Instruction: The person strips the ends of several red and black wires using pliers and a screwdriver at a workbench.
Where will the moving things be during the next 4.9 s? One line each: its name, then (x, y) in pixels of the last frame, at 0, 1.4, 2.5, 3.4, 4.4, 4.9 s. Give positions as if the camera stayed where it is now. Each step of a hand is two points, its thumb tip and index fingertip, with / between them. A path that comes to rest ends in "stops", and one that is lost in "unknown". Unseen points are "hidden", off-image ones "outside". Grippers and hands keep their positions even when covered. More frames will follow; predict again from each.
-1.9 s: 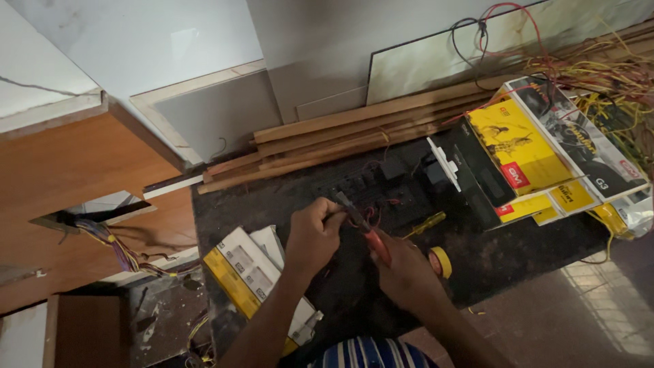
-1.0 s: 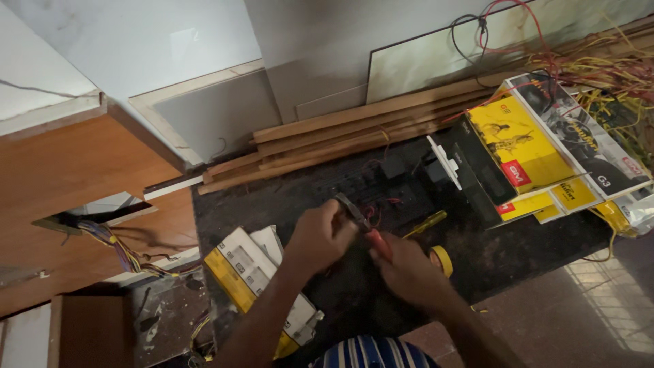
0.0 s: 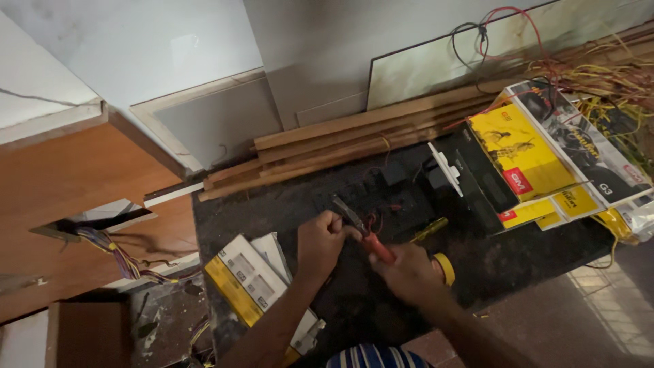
red-handled pliers: (370, 239) (356, 276) stops
short red wire: (346, 223) (329, 218) (382, 234) (374, 242) (369, 239) (367, 240)
left hand: (356, 229)/(334, 234) (322, 209)/(329, 214) (377, 244)/(380, 237) (366, 252)/(370, 252) (355, 241)/(364, 242) (361, 245)/(363, 243)
right hand: (373, 260)/(383, 265) (335, 224)/(343, 215) (392, 236)/(392, 234) (381, 247)/(380, 259) (379, 246)/(378, 248) (372, 249)/(372, 257)

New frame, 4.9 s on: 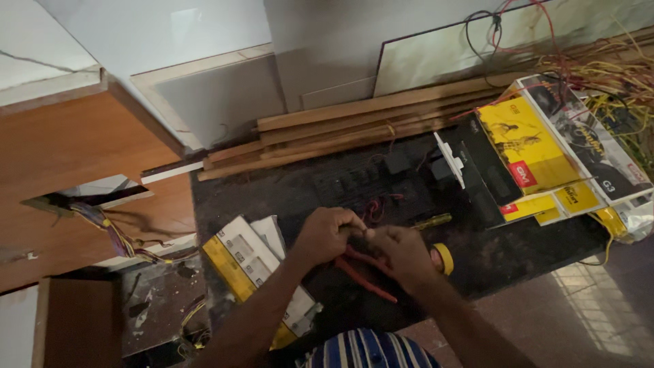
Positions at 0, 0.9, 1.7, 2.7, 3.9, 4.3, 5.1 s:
yellow screwdriver: (425, 223) (425, 223) (425, 223) (425, 223) (412, 222) (400, 215) (381, 194)
short red wire: (366, 227) (363, 221) (365, 220) (362, 221) (343, 226) (341, 222) (341, 213)
left hand: (360, 231)/(362, 229) (355, 233)/(357, 231) (357, 225)/(360, 222) (356, 224)/(360, 222) (339, 222)/(336, 219) (335, 219)/(336, 213) (344, 209)/(336, 203)
right hand: (371, 236)/(370, 244) (366, 249)/(366, 226) (374, 236)/(373, 222) (375, 234)/(366, 227) (426, 225)/(427, 217) (406, 219)/(403, 209) (376, 201)/(384, 196)

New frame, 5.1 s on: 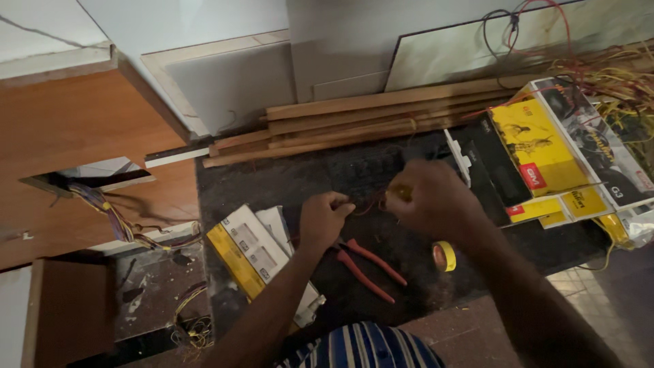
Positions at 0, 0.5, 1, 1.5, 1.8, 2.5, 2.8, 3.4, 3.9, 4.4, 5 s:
left hand: (353, 205)/(345, 198) (353, 206)/(349, 204) (350, 201)/(350, 199) (349, 200)/(349, 202) (351, 199)/(351, 200) (349, 199)/(349, 201) (350, 198)/(349, 199) (349, 199)/(348, 201) (350, 199)/(350, 200) (345, 185)/(344, 187) (363, 201)/(354, 186)
right hand: (391, 199)/(398, 195) (382, 195)/(391, 188) (363, 199)/(364, 181) (365, 190)/(368, 184) (361, 189)/(362, 184) (369, 194)/(375, 182) (365, 194)/(372, 177) (363, 194)/(373, 181) (360, 191)/(363, 178) (372, 197)/(373, 183) (362, 193)/(370, 186)

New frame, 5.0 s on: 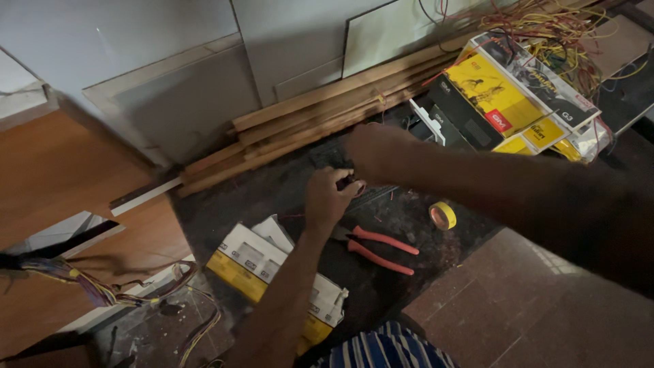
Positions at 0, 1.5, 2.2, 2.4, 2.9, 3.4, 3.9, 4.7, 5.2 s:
red-handled pliers: (366, 242) (366, 242) (366, 242) (366, 242) (366, 242) (366, 242) (366, 242) (366, 242) (371, 230)
yellow screwdriver: hidden hidden hidden hidden hidden hidden (379, 182) (411, 195) (411, 195)
short red wire: (347, 183) (350, 184) (349, 184) (351, 184) (351, 182) (349, 180) (341, 201) (333, 179) (336, 192)
left hand: (362, 183)/(348, 172) (362, 184)/(352, 174) (362, 184)/(351, 172) (362, 184)/(347, 172) (362, 183)/(350, 173) (362, 181)/(347, 171) (337, 212)/(334, 202) (316, 163)/(283, 142) (318, 165)/(307, 173)
right hand: (365, 172)/(369, 163) (368, 176)/(370, 162) (369, 178)/(374, 166) (377, 176)/(378, 167) (371, 174)/(378, 163) (376, 174)/(388, 161) (389, 190)/(389, 185) (373, 264)/(372, 219) (375, 229)/(373, 224)

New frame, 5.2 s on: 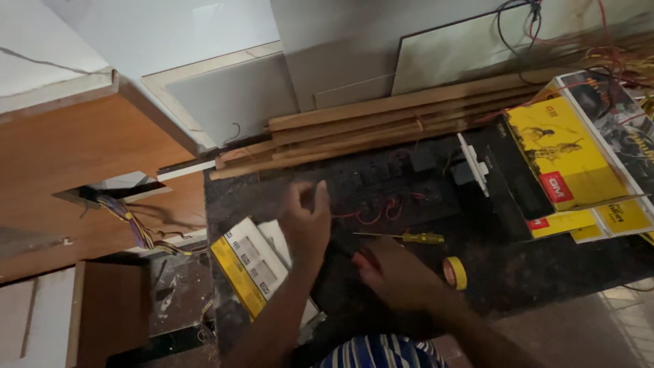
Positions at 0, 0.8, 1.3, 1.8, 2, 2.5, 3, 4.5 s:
red-handled pliers: (363, 263) (383, 240) (388, 219) (389, 216) (389, 217) (393, 215) (392, 205) (380, 244)
short red wire: (335, 216) (349, 175) (359, 184) (363, 189) (363, 189) (361, 193) (362, 186) hidden
left hand: (322, 185)/(312, 189) (348, 173)/(354, 165) (369, 177)/(363, 184) (370, 181)/(370, 187) (370, 182)/(371, 190) (382, 213)/(355, 199) (383, 193)/(351, 193) (471, 150)/(460, 151)
right hand: (362, 265)/(367, 258) (373, 260)/(364, 253) (377, 244)/(372, 226) (380, 233)/(377, 240) (383, 234)/(382, 239) (390, 231)/(392, 239) (391, 225)/(400, 232) (489, 209)/(492, 199)

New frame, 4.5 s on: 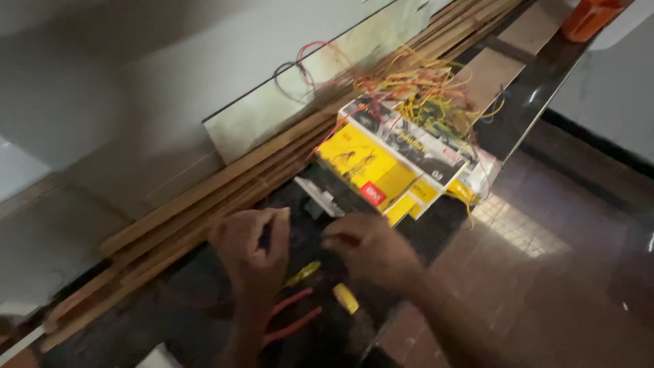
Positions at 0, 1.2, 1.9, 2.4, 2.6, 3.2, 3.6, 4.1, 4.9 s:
red-handled pliers: (274, 320) (274, 320) (274, 320) (274, 320) (274, 320) (264, 330) (275, 331) (273, 307) (264, 306)
long red wire: hidden (349, 193) (320, 216) (263, 283) (223, 361) outside outside outside outside
left hand: (283, 213)/(276, 217) (395, 130)/(381, 105) (288, 192)/(297, 183) (237, 264)/(239, 250) (240, 246)/(230, 217) (210, 327)/(214, 292) (187, 313)/(202, 298) (208, 304)/(211, 307) (215, 307)/(216, 307)
right hand: (328, 246)/(328, 236) (357, 159)/(347, 144) (332, 255)/(321, 254) (275, 234)/(266, 238) (237, 272)/(230, 277) (274, 345)/(258, 319) (284, 348)/(284, 317) (270, 335)/(267, 332) (260, 329)/(257, 311)

